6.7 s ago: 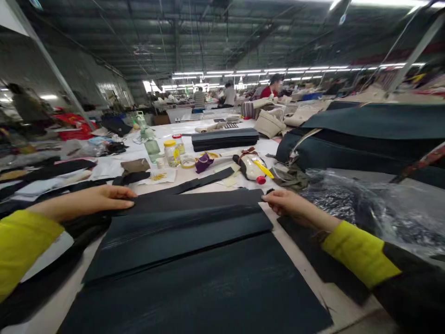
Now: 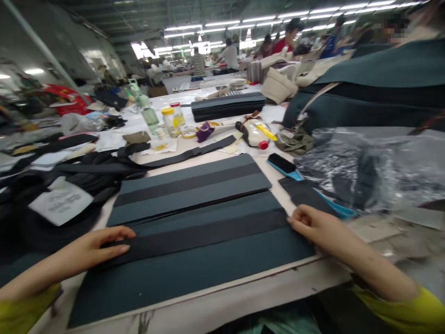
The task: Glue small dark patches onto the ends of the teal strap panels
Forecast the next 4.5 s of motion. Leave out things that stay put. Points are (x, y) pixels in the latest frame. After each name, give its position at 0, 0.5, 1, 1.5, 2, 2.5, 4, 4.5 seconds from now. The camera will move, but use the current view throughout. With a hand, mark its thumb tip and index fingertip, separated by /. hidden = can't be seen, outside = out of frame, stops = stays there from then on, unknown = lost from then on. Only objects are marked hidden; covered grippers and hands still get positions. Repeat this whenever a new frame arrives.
long black fabric strip: (205, 234) (208, 243) (198, 245) (200, 239) stops
yellow-handled glue brush: (265, 131) (265, 131) (265, 131) (267, 131) (296, 133) (288, 165) (441, 291) outside
left hand: (128, 245)/(135, 239) (94, 266)/(105, 249) (98, 265)/(107, 246) (117, 240)/(129, 237) (244, 177)/(250, 173) (248, 178)/(252, 173) (269, 237)/(277, 231) (269, 238)/(277, 231)

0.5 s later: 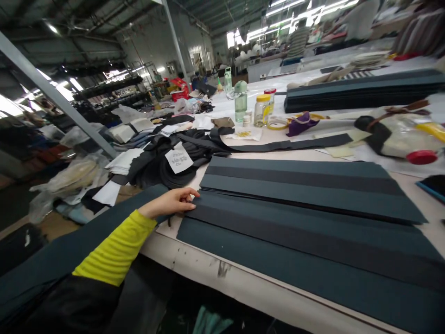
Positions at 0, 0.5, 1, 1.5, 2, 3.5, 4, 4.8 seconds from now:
long black fabric strip: (299, 240) (287, 236) (298, 232) stops
yellow-handled glue brush: (431, 130) (431, 130) outside outside outside hidden hidden outside
left hand: (197, 207)/(199, 199) (196, 207)/(200, 198) (216, 197)/(221, 198) (368, 190)/(381, 187) (372, 193)/(380, 188) (407, 284)/(425, 285) (406, 285)/(426, 285) (410, 284)/(434, 286)

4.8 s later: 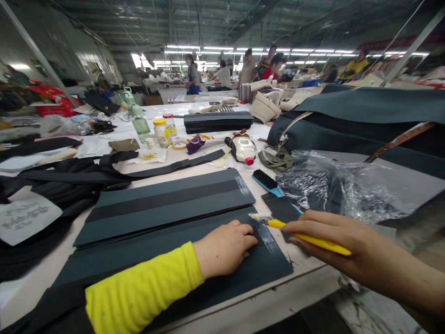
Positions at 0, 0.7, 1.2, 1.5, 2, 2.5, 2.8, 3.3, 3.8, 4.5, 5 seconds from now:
yellow-handled glue brush: (300, 234) (335, 197) (254, 176) (250, 174) (252, 144) (255, 147) stops
small dark fabric patch: hidden hidden hidden hidden hidden (300, 230) (286, 221) (291, 219) (294, 210) (299, 222) (300, 222)
small dark fabric patch: hidden hidden hidden hidden hidden hidden (286, 221) (291, 219) (294, 210) (299, 222) (300, 224)
left hand: (250, 255)/(259, 249) (250, 251)/(261, 243) (229, 197)/(232, 189) (229, 197)/(232, 189) (228, 196)/(232, 189) (232, 195)/(236, 187) (250, 212)/(255, 204) (282, 211)/(279, 214) (288, 205)/(281, 208) (312, 232)/(283, 227) (310, 236)/(285, 232)
right hand: (301, 243)/(283, 238) (325, 207)/(306, 199) (252, 177)/(248, 178) (252, 176)/(247, 176) (254, 146)/(247, 140) (289, 223)/(296, 221) (289, 225)/(293, 227) (297, 222)/(295, 204) (308, 221)/(305, 227) (316, 232)/(305, 238) (319, 238)/(312, 246)

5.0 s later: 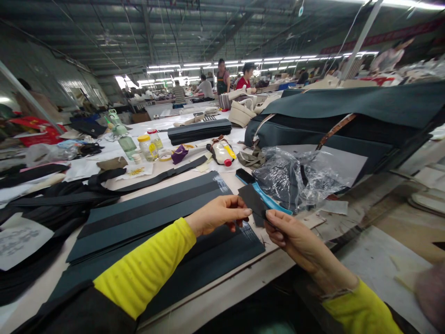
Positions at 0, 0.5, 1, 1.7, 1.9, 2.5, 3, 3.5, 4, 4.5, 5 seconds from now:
small dark fabric patch: (256, 205) (257, 207) (256, 207) (256, 208) (256, 208) (257, 208) (257, 208) (257, 209) (256, 209) (266, 216) (244, 225)
small dark fabric patch: (256, 207) (257, 207) (256, 207) (256, 208) (256, 208) (257, 208) (257, 208) (257, 209) (254, 209) (204, 177) (212, 212)
left hand: (258, 213)/(246, 215) (253, 215)/(246, 213) (251, 216)/(248, 210) (252, 219)/(248, 211) (252, 219)/(248, 211) (253, 219)/(250, 212) (254, 221)/(250, 213) (253, 220)/(250, 213) (251, 218)/(250, 213) (218, 178)/(215, 167) (237, 206)/(227, 216)
right hand: (266, 214)/(271, 224) (267, 213)/(268, 220) (265, 212)/(266, 218) (264, 212)/(266, 218) (264, 212)/(265, 218) (265, 213)/(265, 218) (265, 213)/(266, 219) (266, 214)/(266, 219) (264, 214)/(265, 220) (274, 220)/(273, 223) (257, 228)/(256, 227)

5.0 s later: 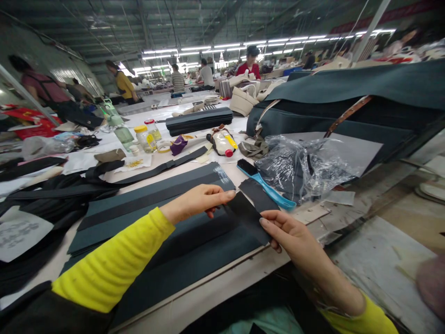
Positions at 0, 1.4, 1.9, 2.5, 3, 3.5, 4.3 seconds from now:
small dark fabric patch: (212, 204) (225, 220) (225, 219) (226, 219) (224, 219) (214, 191) (218, 178)
left hand: (238, 197)/(228, 207) (237, 207)/(227, 209) (237, 205)/(227, 208) (237, 204)/(228, 209) (235, 204)/(222, 204) (214, 194)/(217, 188) (216, 172)/(207, 176)
right hand: (260, 220)/(258, 219) (260, 228)/(249, 227) (260, 227)/(248, 225) (260, 228)/(250, 225) (253, 232)/(250, 231) (249, 213)/(241, 207) (234, 191)/(223, 186)

